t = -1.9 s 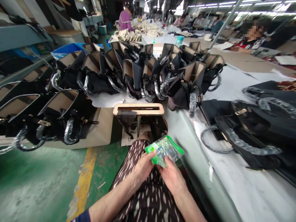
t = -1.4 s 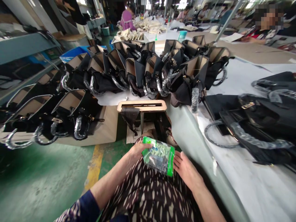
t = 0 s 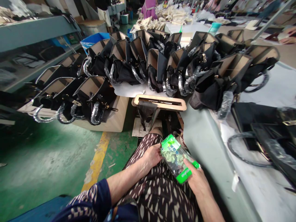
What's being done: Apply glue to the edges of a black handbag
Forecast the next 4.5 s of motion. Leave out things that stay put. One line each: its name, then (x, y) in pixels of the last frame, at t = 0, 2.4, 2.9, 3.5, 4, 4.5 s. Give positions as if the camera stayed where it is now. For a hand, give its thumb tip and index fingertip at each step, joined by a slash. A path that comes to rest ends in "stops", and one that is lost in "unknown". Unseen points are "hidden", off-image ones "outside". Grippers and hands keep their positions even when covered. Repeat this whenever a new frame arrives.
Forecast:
right hand: (185, 158)/(184, 154) (186, 161)/(186, 162) (189, 161)/(187, 160) (191, 161)/(184, 157) (194, 160)/(183, 157) (186, 161)/(183, 160)

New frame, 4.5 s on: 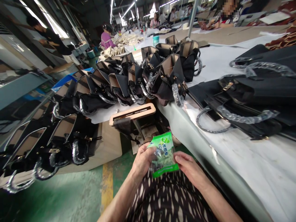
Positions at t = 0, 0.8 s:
right hand: (175, 157)/(173, 157) (174, 149)/(168, 147)

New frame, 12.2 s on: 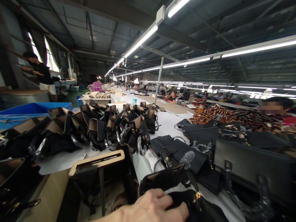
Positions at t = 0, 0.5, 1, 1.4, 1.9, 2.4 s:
black handbag with plastic-wrapped handles: (180, 194) (174, 208) (179, 221) (181, 209) (184, 204) (189, 208)
left hand: outside/(187, 204) (159, 219)/(151, 217) (159, 201)/(155, 204) (161, 193)/(156, 192) (163, 160)/(171, 168) (171, 172)/(180, 173)

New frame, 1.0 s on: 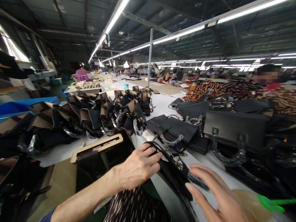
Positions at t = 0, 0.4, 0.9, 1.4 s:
black handbag with plastic-wrapped handles: (173, 179) (175, 170) (178, 166) (182, 169)
left hand: (156, 168)/(153, 171) (157, 162)/(153, 162) (158, 136)/(166, 141) (166, 145)/(174, 144)
right hand: (194, 186)/(192, 173) (184, 149)/(184, 155) (198, 158)/(199, 170) (194, 154)/(196, 163)

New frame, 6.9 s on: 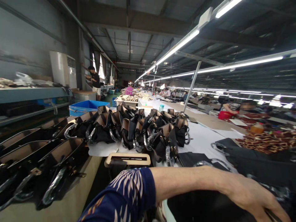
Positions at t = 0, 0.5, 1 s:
black handbag with plastic-wrapped handles: (213, 204) outside outside
left hand: outside outside/(262, 205) (221, 209)/(217, 204)

